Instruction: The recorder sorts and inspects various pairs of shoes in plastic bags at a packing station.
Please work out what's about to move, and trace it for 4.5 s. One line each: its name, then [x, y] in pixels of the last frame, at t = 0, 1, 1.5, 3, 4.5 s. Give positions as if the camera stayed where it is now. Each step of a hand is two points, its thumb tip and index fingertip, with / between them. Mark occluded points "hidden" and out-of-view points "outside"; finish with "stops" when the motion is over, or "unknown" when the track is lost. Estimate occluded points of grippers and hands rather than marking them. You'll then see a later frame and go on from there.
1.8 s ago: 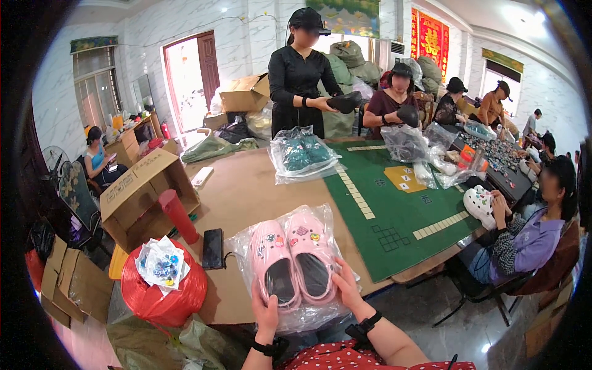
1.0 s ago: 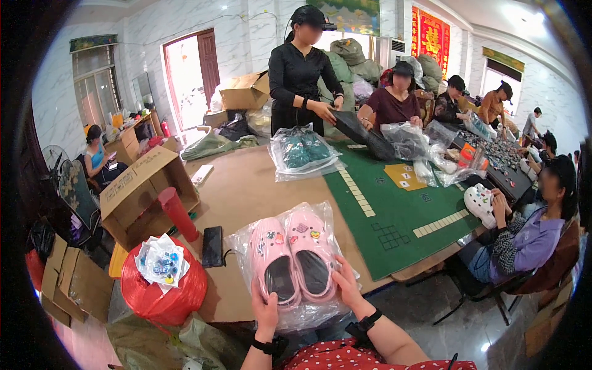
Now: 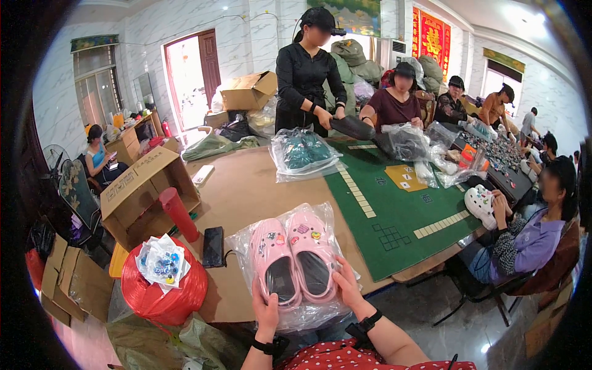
pink clogs in a clear plastic bag: [290, 258] [290, 258] [290, 258] [293, 261] [265, 265]
black clog: [352, 128] [352, 128] [352, 128] [366, 220] [307, 306]
left hand: [274, 297]/[257, 276] [274, 297]/[257, 277] [274, 296]/[257, 277] [273, 292]/[258, 277] [311, 292]/[305, 277]
right hand: [334, 274]/[335, 255] [334, 273]/[335, 255] [334, 273]/[336, 255] [350, 235]/[349, 213] [341, 277]/[322, 270]

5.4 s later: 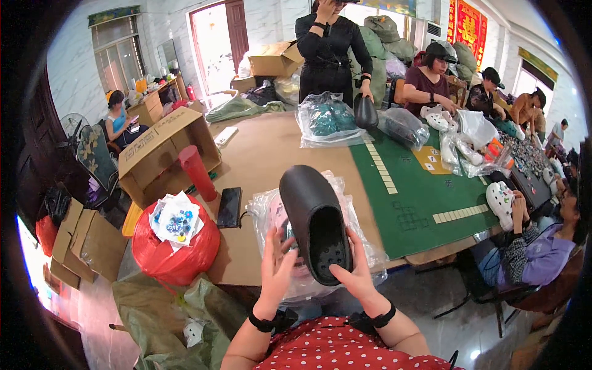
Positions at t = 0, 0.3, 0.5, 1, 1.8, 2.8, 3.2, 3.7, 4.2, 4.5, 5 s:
pink clogs in a clear plastic bag: [285, 231] [285, 231] [285, 231] [285, 231] [285, 231] [285, 231] [285, 231] [307, 225] [309, 224] stops
black clog: [314, 222] [307, 223] [311, 225] [311, 227] [309, 225] [309, 228] [344, 212] [380, 193] [387, 168] [383, 171] [383, 171]
left hand: [299, 256]/[274, 228] [309, 258]/[283, 230] [304, 257]/[287, 233] [297, 255]/[290, 232] [302, 257]/[283, 235] [296, 250]/[285, 235] [293, 254]/[277, 232] [293, 261]/[275, 237] stops
right hand: [331, 267]/[347, 229] [319, 274]/[342, 235] [322, 268]/[342, 232] [325, 264]/[340, 230] [324, 265]/[340, 229] [318, 276]/[338, 233] [348, 250]/[365, 221] [382, 208]/[397, 200] [378, 182]/[394, 176] [372, 196]/[377, 188] [400, 187]/[406, 179]

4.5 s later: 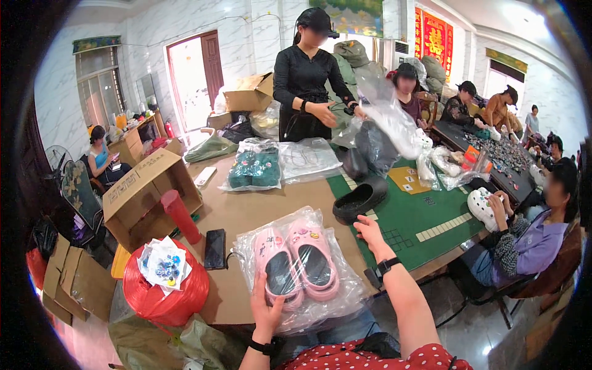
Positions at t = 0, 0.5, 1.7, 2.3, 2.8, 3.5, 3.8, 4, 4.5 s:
black clog: [361, 200] [361, 200] [361, 200] [354, 192] [440, 178] stops
left hand: [283, 296]/[262, 276] [282, 295]/[263, 275] [276, 309]/[257, 292] [279, 301]/[261, 282] [286, 301]/[258, 277] [288, 297]/[268, 287] [286, 300]/[270, 287] [279, 302]/[262, 286] [267, 296]/[256, 281]
right hand: [353, 224]/[356, 216] [380, 212]/[384, 203] [380, 188]/[383, 185] [364, 189]/[379, 178] [334, 247]/[342, 227] [325, 274]/[334, 258] [329, 273]/[332, 257] [328, 276]/[331, 255] [316, 283]/[328, 257]

